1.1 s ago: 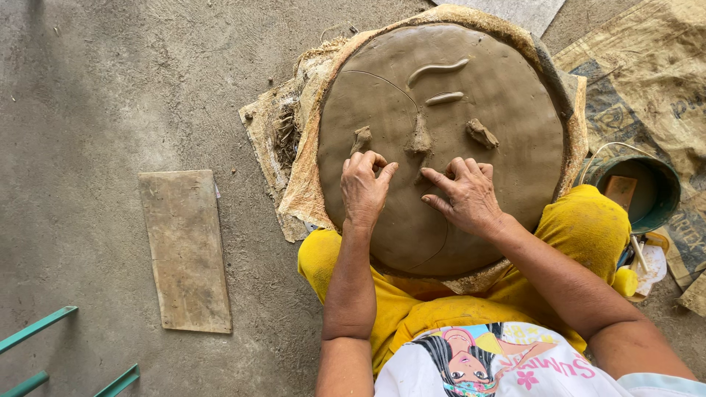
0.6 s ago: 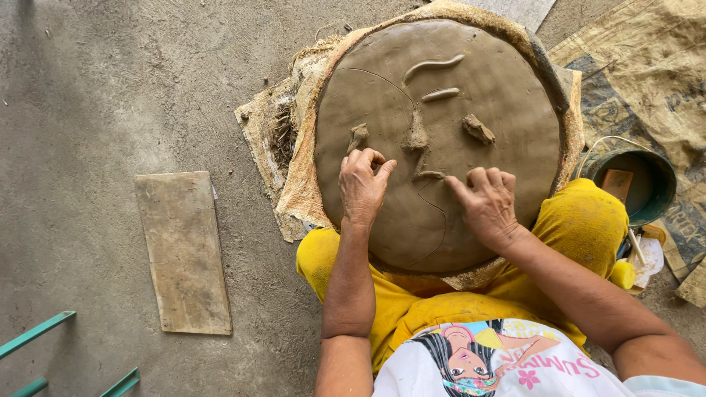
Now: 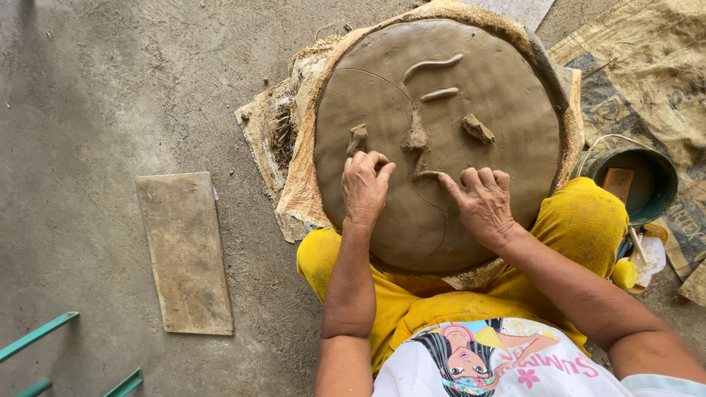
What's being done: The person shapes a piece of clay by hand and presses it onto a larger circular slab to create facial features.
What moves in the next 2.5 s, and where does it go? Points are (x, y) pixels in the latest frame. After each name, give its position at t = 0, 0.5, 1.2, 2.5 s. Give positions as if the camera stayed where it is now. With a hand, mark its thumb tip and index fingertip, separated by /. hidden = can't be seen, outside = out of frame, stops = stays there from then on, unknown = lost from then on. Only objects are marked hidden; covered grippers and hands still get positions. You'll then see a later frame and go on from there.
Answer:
small rolled clay piece: hidden hidden (450, 189) (440, 199)
left hand: (394, 166)/(385, 167) (415, 182)/(407, 173) (443, 189)/(436, 169) (438, 207)/(430, 195)
right hand: (467, 194)/(444, 175) (486, 157)/(481, 144) (457, 180)/(465, 172) (449, 199)/(445, 192)

